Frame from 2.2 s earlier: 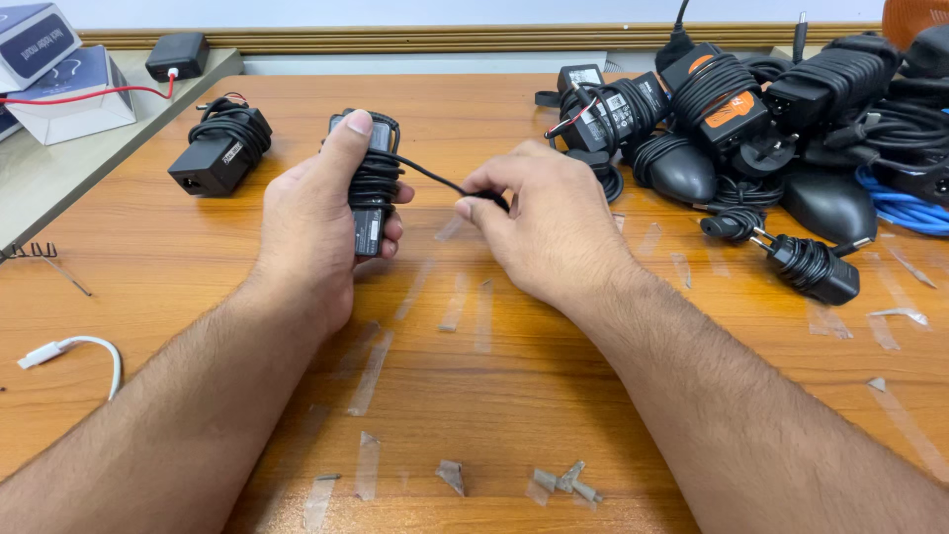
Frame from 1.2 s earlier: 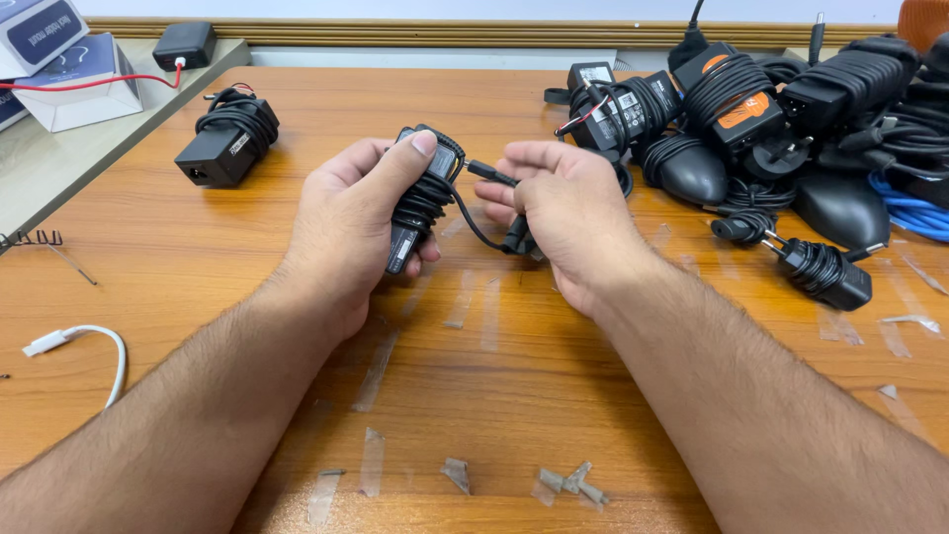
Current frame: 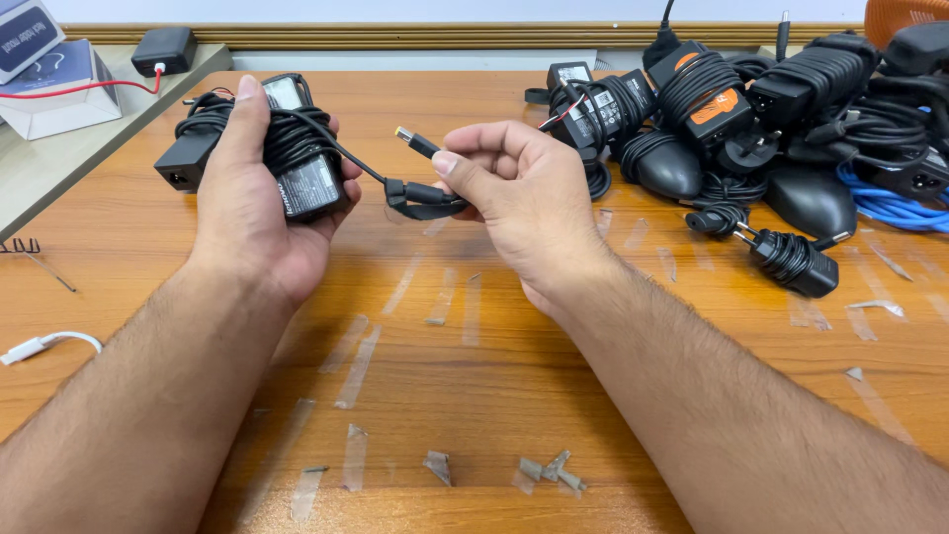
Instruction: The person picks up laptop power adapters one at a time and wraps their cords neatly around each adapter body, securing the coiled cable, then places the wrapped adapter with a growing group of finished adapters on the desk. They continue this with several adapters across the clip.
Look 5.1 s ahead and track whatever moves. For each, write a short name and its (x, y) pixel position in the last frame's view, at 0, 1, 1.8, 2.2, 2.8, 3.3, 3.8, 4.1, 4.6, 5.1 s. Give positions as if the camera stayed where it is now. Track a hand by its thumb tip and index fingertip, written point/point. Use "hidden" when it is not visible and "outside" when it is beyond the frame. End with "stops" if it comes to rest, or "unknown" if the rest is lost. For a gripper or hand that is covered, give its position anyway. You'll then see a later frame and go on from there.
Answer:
black laptop power adapter with yellow-tipped cord: (300, 145) (396, 199) (414, 213) (405, 218) (407, 213) (404, 216) (400, 217) (387, 209) (386, 209) (389, 218)
left hand: (241, 80)/(303, 105) (386, 129)/(421, 169) (422, 142)/(445, 186) (404, 137)/(427, 180) (401, 141)/(425, 168) (400, 136)/(433, 170) (390, 147)/(424, 149) (371, 143)/(402, 143) (371, 139)/(406, 142) (392, 149)/(422, 164)
right hand: (441, 159)/(445, 147) (427, 158)/(428, 157) (445, 173)/(430, 209) (440, 184)/(441, 205) (446, 167)/(457, 199) (439, 157)/(446, 188) (437, 161)/(447, 191) (471, 178)/(442, 165) (441, 172)/(429, 150) (430, 186)/(421, 155)

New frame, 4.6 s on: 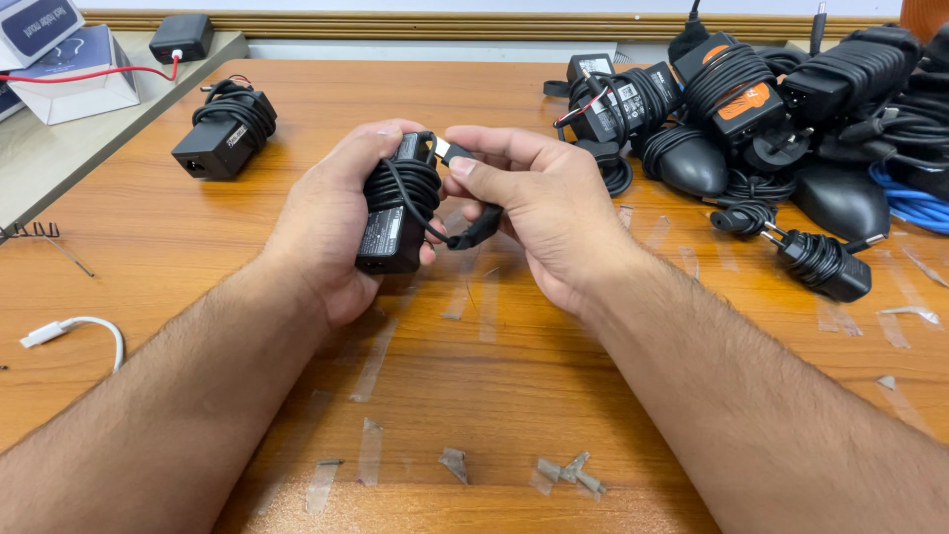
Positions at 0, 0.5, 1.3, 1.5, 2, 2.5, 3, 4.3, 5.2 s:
black laptop power adapter with yellow-tipped cord: (400, 202) (403, 211) (421, 211) (421, 209) (421, 210) (423, 213) (421, 213) (401, 212) (438, 224)
left hand: (386, 129)/(422, 133) (408, 140)/(438, 156) (411, 136)/(431, 144) (409, 132)/(432, 140) (413, 127)/(431, 136) (418, 139)/(434, 148) (411, 139)/(430, 150) (406, 133)/(438, 174) (431, 159)/(425, 164)
right hand: (457, 164)/(445, 142) (446, 179)/(437, 147) (445, 156)/(439, 155) (443, 161)/(440, 156) (436, 157)/(457, 129) (429, 159)/(436, 148) (437, 164)/(454, 142) (458, 167)/(454, 163) (449, 166)/(466, 210)

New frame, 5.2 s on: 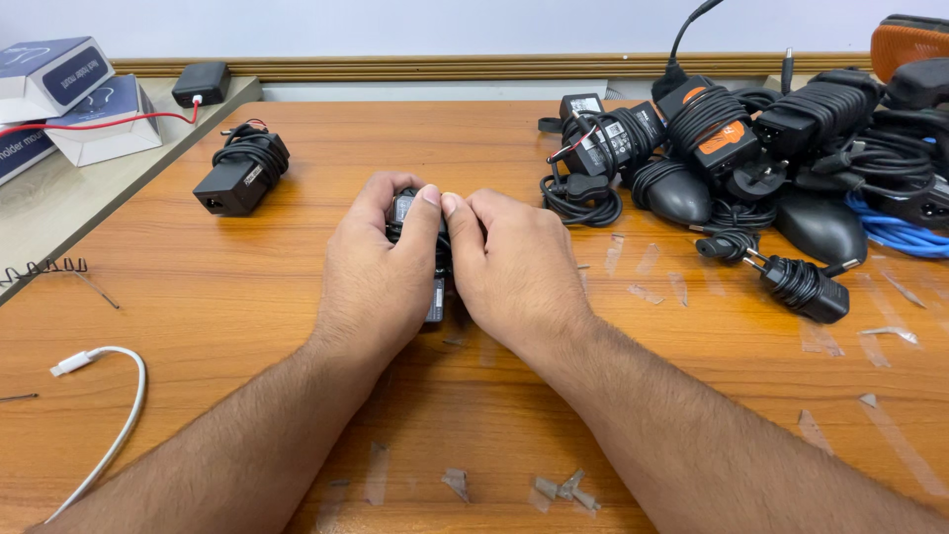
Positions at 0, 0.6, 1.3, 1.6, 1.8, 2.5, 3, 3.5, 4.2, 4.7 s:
black laptop power adapter with yellow-tipped cord: (439, 255) (427, 256) (428, 255) (414, 244) (403, 245) (420, 272) (413, 274) (412, 277) (416, 287) (411, 278)
left hand: (432, 197)/(426, 200) (429, 191)/(433, 201) (424, 184)/(426, 191) (401, 170)/(415, 195) (386, 165)/(418, 196) (403, 202)/(409, 200) (417, 212)/(428, 216) (415, 212)/(426, 216) (406, 203)/(409, 204) (418, 214)/(429, 216)
right hand: (448, 202)/(464, 241) (445, 204)/(443, 227) (436, 201)/(437, 228) (447, 194)/(439, 197) (449, 212)/(429, 201) (448, 225)/(449, 212) (453, 224)/(461, 205) (445, 229)/(453, 231) (431, 233)/(439, 238) (442, 227)/(457, 246)

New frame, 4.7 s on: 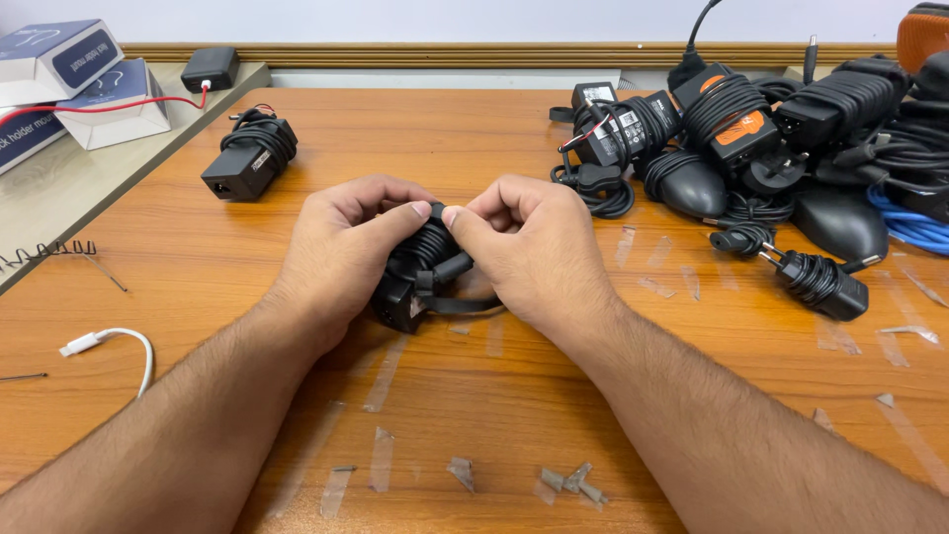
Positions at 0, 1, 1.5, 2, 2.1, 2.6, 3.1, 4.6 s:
black laptop power adapter with yellow-tipped cord: (417, 267) (420, 262) (425, 267) (425, 267) (424, 267) (409, 266) (404, 271) (441, 222)
left hand: (425, 202)/(437, 204) (431, 212)/(447, 206) (441, 211)/(444, 213) (445, 210)/(440, 216) (444, 209)/(440, 218) (446, 225)/(432, 233) (451, 233)/(438, 240) (446, 205)/(436, 184)
right hand: (449, 216)/(464, 235) (454, 226)/(451, 202) (436, 237)/(446, 220) (438, 235)/(447, 219) (441, 234)/(447, 220) (442, 252)/(455, 230) (440, 268)/(449, 238) (461, 186)/(467, 192)

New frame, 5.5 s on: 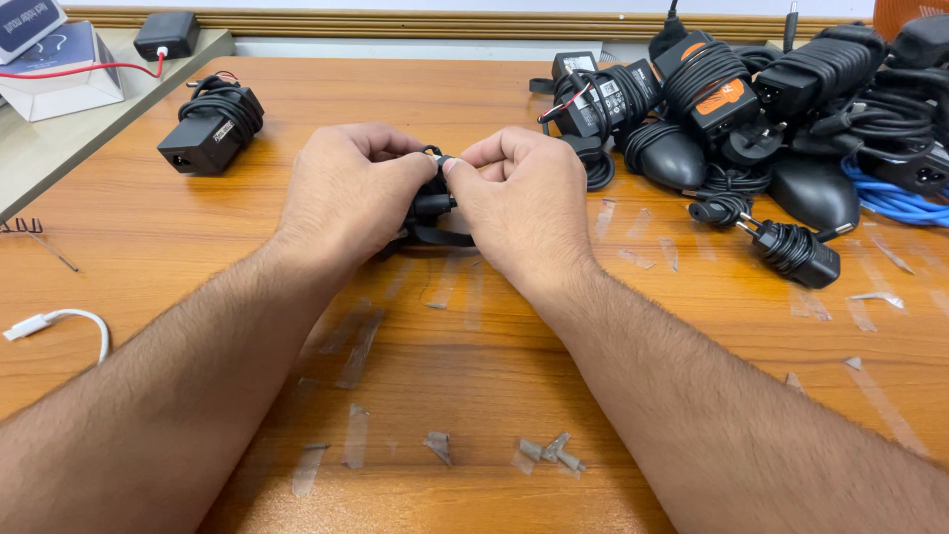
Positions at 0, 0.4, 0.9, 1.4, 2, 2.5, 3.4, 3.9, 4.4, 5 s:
black laptop power adapter with yellow-tipped cord: (424, 202) (440, 208) (418, 204) (432, 210) (424, 200) (401, 209) (382, 211) (391, 212) (397, 201) (398, 211)
left hand: (428, 161)/(426, 164) (432, 159)/(442, 152) (429, 157)/(440, 158) (422, 159)/(432, 162) (419, 156)/(418, 150) (411, 161)/(427, 158) (408, 169)/(406, 174) (416, 164)/(417, 176) (427, 204)/(413, 175) (433, 205)/(411, 188)
right hand: (451, 166)/(462, 177) (450, 170)/(461, 182) (443, 169)/(449, 178) (441, 173)/(453, 189) (437, 159)/(428, 169) (423, 178)/(429, 158) (416, 192)/(422, 165) (419, 190)/(426, 173) (426, 167)/(438, 177) (428, 169)/(433, 208)

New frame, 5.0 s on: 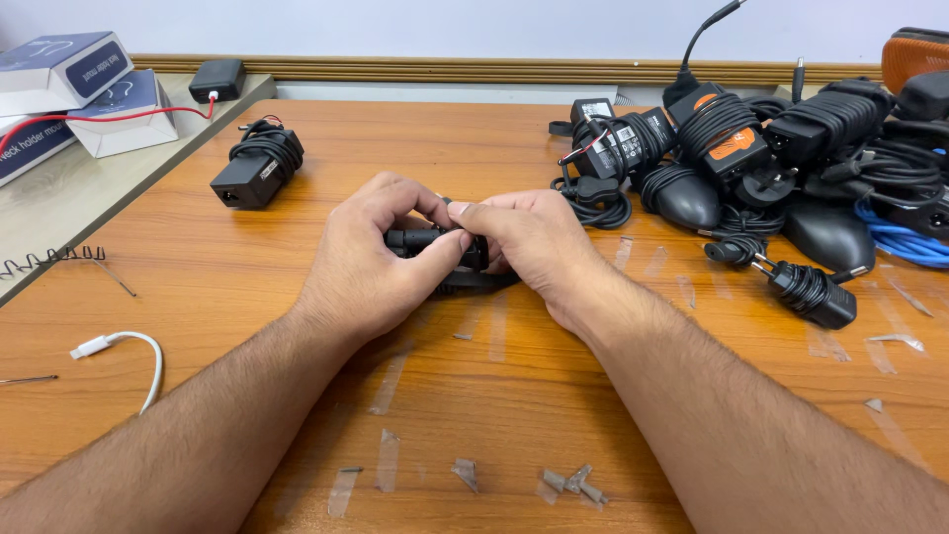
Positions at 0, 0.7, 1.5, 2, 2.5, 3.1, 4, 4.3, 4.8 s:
black laptop power adapter with yellow-tipped cord: (430, 245) (445, 251) (450, 234) (463, 242) (463, 237) (458, 241) (457, 251) stops
left hand: (463, 241)/(443, 225) (472, 242)/(441, 227) (463, 212)/(424, 192) (474, 233)/(467, 198) (462, 223)/(451, 207) (479, 237)/(477, 207) (477, 233)/(472, 210) (484, 241)/(464, 215) (467, 229)/(464, 214)
right hand: (458, 207)/(461, 242) (477, 201)/(475, 229) (491, 178)/(483, 204) (497, 192)/(503, 217) (485, 205)/(490, 212) (490, 203)/(483, 209) (471, 200)/(472, 205) (483, 214)/(476, 204) (473, 210)/(472, 211)

